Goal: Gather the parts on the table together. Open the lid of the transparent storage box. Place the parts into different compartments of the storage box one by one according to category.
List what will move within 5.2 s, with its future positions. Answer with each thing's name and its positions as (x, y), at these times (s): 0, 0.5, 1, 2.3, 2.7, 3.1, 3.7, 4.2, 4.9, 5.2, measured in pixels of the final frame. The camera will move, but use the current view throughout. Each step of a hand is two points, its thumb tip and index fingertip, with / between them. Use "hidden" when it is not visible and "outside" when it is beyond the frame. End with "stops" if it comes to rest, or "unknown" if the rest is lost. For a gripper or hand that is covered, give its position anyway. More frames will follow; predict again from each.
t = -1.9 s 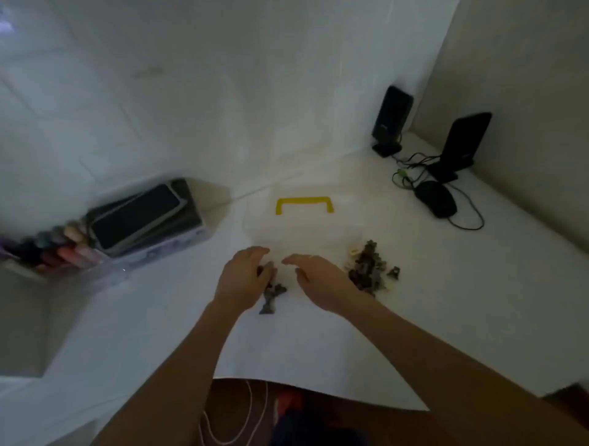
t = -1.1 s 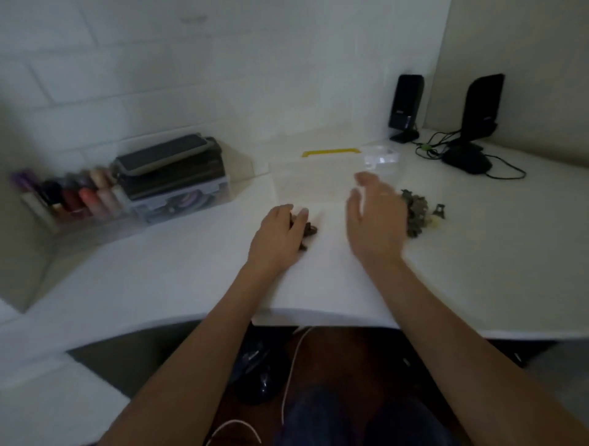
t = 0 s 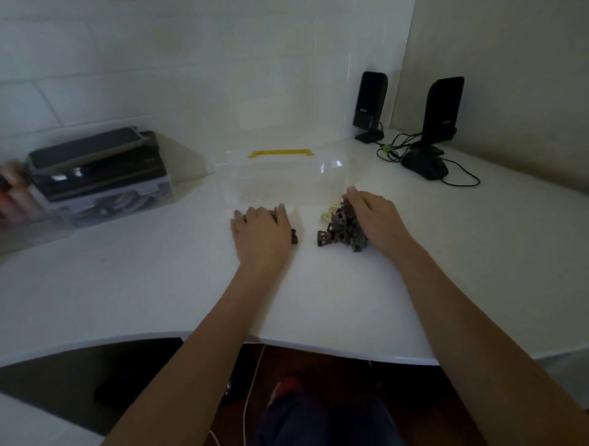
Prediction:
transparent storage box with yellow handle: (283, 177) (283, 177) (283, 177) (295, 176) (295, 186) (295, 166) (294, 170) (293, 172) (293, 170) (290, 168)
pile of small hair clips: (345, 228) (367, 246) (368, 251) (349, 257) stops
cream hair clip: (328, 216) hidden hidden (334, 226) (334, 226) (330, 228) (347, 182) (345, 198) hidden hidden
small grey hair clip: hidden hidden hidden hidden hidden hidden hidden (313, 240) (311, 229) (335, 184)
left hand: (273, 205)/(262, 215) (352, 195)/(361, 208) (339, 199)/(347, 215) (247, 192)/(244, 158) (245, 196)/(236, 159) (247, 195)/(234, 142) (233, 193)/(237, 156) (232, 193)/(235, 158) (235, 166)/(214, 135) (225, 162)/(230, 171)
right hand: (350, 185)/(348, 206) (364, 182)/(348, 202) (359, 191)/(336, 210) (344, 163)/(336, 156) (335, 203)/(338, 207) (324, 224)/(328, 222) (347, 178)/(351, 179) (343, 173)/(344, 176) (306, 226)/(300, 225) (332, 183)/(329, 181)

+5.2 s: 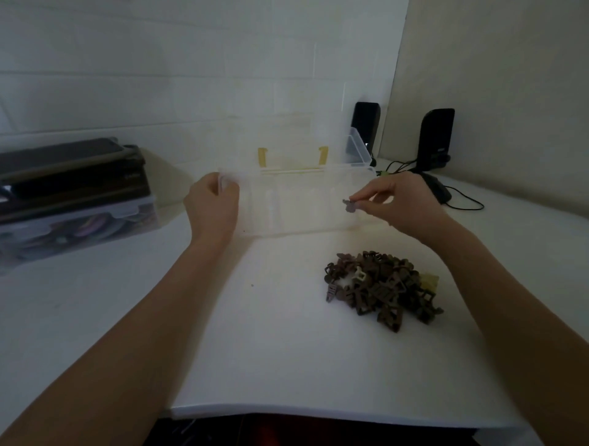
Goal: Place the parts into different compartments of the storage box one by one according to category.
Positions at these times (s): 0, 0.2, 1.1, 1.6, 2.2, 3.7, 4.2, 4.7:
transparent storage box with yellow handle: (296, 189) (298, 189) (301, 193) (304, 193) (313, 193) (316, 195) (317, 194) (322, 195)
small grey hair clip: (350, 205) (340, 204) (337, 223) hidden hidden hidden hidden hidden
small reddish-brown hair clip: hidden (343, 259) (341, 263) (318, 215) (322, 228) (326, 229) (327, 230) (333, 233)
dark looped hair clip: hidden hidden (330, 275) (330, 275) (330, 275) (330, 275) (328, 275) (319, 209)
left hand: (226, 180)/(229, 192) (228, 180)/(227, 190) (232, 186)/(232, 190) (236, 184)/(238, 186) (243, 178)/(250, 183) (255, 169)/(260, 181) (255, 168)/(261, 180) (260, 169)/(266, 182)
right hand: (353, 203)/(349, 200) (342, 199)/(341, 200) (339, 256)/(335, 256) (321, 209)/(325, 211) (336, 248)/(329, 247) (324, 233)/(320, 231) (327, 270)/(320, 268) (313, 210)/(321, 207)

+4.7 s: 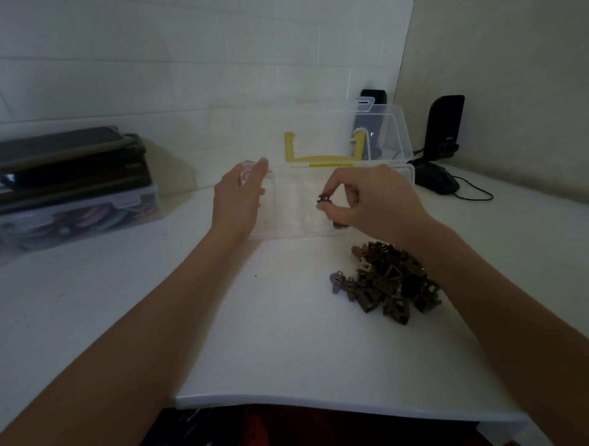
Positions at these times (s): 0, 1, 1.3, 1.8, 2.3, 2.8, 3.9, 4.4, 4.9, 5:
transparent storage box with yellow handle: (327, 184) (334, 186) (334, 185) (312, 183) stops
small reddish-brown hair clip: (338, 223) (343, 220) (343, 219) (323, 221) stops
dark looped hair clip: (324, 199) (317, 219) (316, 218) (297, 218) stops
small grey hair clip: (337, 281) (339, 282) (337, 278) (366, 183) (348, 198) (349, 214) (350, 214) hidden hidden hidden
small grey-brown hair clip: hidden hidden hidden (355, 251) (355, 251) (355, 251) (349, 188) (348, 202) (348, 211) (349, 211)
left hand: (263, 158)/(269, 172) (266, 158)/(274, 175) (267, 158)/(274, 175) (243, 157)/(252, 168) stops
right hand: (318, 199)/(326, 197) (343, 279)/(331, 276) (338, 274)/(334, 273) (366, 180)/(373, 181) (348, 195)/(353, 197) (341, 191)/(339, 190) (350, 177)/(360, 182) (347, 187)/(356, 191) (351, 213)/(345, 218) (360, 238)/(348, 241)

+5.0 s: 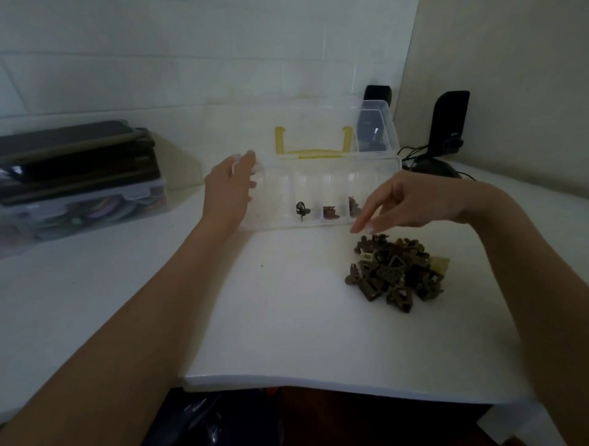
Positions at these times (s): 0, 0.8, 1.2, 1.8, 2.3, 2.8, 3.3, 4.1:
transparent storage box with yellow handle: (318, 175) (326, 174) (340, 176) (334, 172) (331, 172) (328, 173) (333, 169) (334, 175)
small reddish-brown hair clip: (329, 212) (336, 215) (340, 214) (346, 212) (344, 211) (340, 213) (342, 213) (346, 212)
dark looped hair clip: (302, 210) (308, 209) (312, 209) (319, 210) (317, 209) (313, 210) (315, 210) (319, 210)
small grey-brown hair clip: (353, 204) hidden hidden (369, 204) (367, 203) (365, 205) hidden hidden
brown flower hair clip: (364, 245) (319, 208) (302, 215) (298, 214) (296, 214) (292, 214) (297, 216) (297, 214)
brown flower hair clip: hidden hidden hidden (380, 239) (376, 237) (391, 168) (295, 200) (296, 207)
left hand: (248, 151)/(258, 163) (265, 155)/(275, 165) (279, 156)/(290, 168) (267, 155)/(278, 168) stops
right hand: (365, 228)/(353, 232) (322, 202)/(325, 200) (303, 207)/(299, 205) (406, 227)/(396, 229) (378, 233)/(372, 231) (396, 167)/(396, 160) (288, 190)/(296, 189) (360, 250)/(351, 250)

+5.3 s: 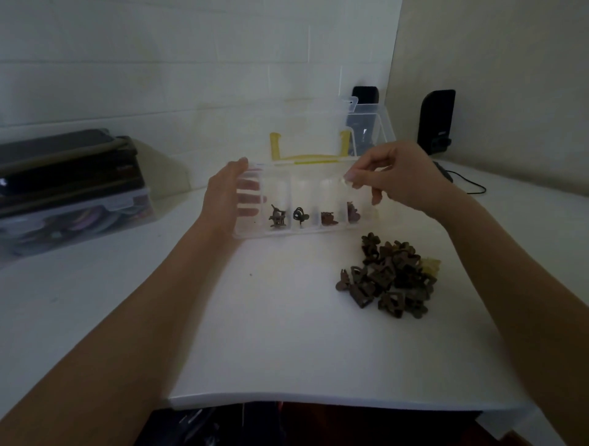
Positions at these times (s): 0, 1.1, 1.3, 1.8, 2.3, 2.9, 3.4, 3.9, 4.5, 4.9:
transparent storage box with yellow handle: (313, 177) (316, 177) (306, 178) (305, 178) (305, 178) (313, 179) (323, 179) (318, 177) (312, 176) (330, 176)
brown flower hair clip: (277, 221) (278, 220) (270, 220) (269, 220) (269, 221) (276, 222) (284, 223) (283, 220) (283, 218) (304, 223)
brown flower hair clip: (277, 213) (278, 213) (271, 212) (270, 213) (270, 213) (277, 214) (284, 217) (283, 214) (283, 212) (303, 217)
cream square hair clip: (348, 179) (251, 223) (241, 222) (241, 222) (241, 223) (248, 224) (256, 224) (253, 224) (257, 223) (263, 225)
tan flower hair clip: hidden hidden hidden (387, 250) (388, 227) (334, 192) (283, 198) (278, 209) (280, 207) (301, 208)
dark brown flower hair clip: (370, 243) (370, 243) (370, 243) (370, 243) (370, 243) (370, 243) (370, 243) (370, 243) (337, 221) (305, 196)
left hand: (244, 160)/(260, 172) (246, 160)/(260, 172) (238, 162)/(255, 175) (235, 161)/(253, 173) (234, 161)/(254, 173) (242, 163)/(261, 176) (251, 165)/(266, 176) (249, 161)/(263, 173) (249, 159)/(260, 172) (269, 161)/(277, 173)
right hand: (346, 173)/(348, 178) (403, 223)/(396, 227) (398, 243)/(382, 240) (387, 245)/(379, 248) (390, 223)/(376, 221) (331, 194)/(339, 191) (288, 208)/(292, 208) (352, 218)/(349, 222) (336, 225)/(332, 215) (310, 198)/(307, 192)

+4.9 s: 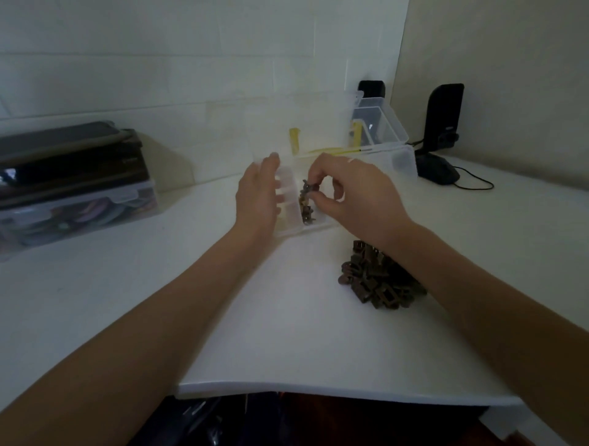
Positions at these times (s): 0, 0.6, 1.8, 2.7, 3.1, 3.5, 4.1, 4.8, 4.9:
transparent storage box with yellow handle: (334, 169) (336, 171) (337, 170) (332, 173) (321, 172) (314, 171) (303, 170) stops
cream hair clip: hidden hidden hidden hidden hidden (379, 209) (368, 206) (365, 204) hidden
small reddish-brown hair clip: hidden hidden (349, 212) (345, 214) (333, 214) (325, 214) (317, 212) (313, 210) (313, 208)
dark looped hair clip: (315, 208) (326, 211) (323, 210) (317, 212) (306, 212) (300, 211) (292, 210) stops
small grey-brown hair clip: hidden hidden hidden (371, 206) (360, 206) (352, 206) (344, 204) (339, 202) (339, 200)
brown flower hair clip: (307, 217) (302, 217) (299, 215) (294, 216) (283, 215) (277, 215) (269, 214) stops
brown flower hair clip: (306, 211) (303, 210) (299, 209) (294, 209) (283, 209) (277, 209) (269, 207) stops
cream square hair clip: (266, 219) (275, 221) (270, 219) (265, 220) (253, 219) (247, 217) (239, 216) stops
tan flower hair clip: (305, 201) (300, 205) (296, 202) (291, 204) (279, 203) (273, 203) (265, 202) stops
dark brown flower hair clip: (308, 189) (298, 195) (298, 192) (293, 193) (282, 192) (276, 191) (268, 190) stops
dark brown rectangular hair clip: (360, 246) (360, 246) (362, 248) (362, 171) (362, 167) (361, 166) (369, 161) (365, 190) (362, 187)
left hand: (273, 154)/(281, 166) (270, 153)/(280, 167) (267, 155)/(281, 168) (263, 155)/(275, 169) (251, 153)/(268, 166) (245, 154)/(261, 167) (233, 153)/(253, 165) (231, 153)/(246, 166) (230, 151)/(247, 165)
right hand: (313, 192)/(310, 185) (336, 198)/(329, 199) (350, 246)/(345, 246) (351, 176)/(349, 162) (353, 168)/(346, 163) (354, 166)/(351, 163) (363, 163)/(363, 159) (365, 177)/(362, 180) (359, 201)/(362, 204)

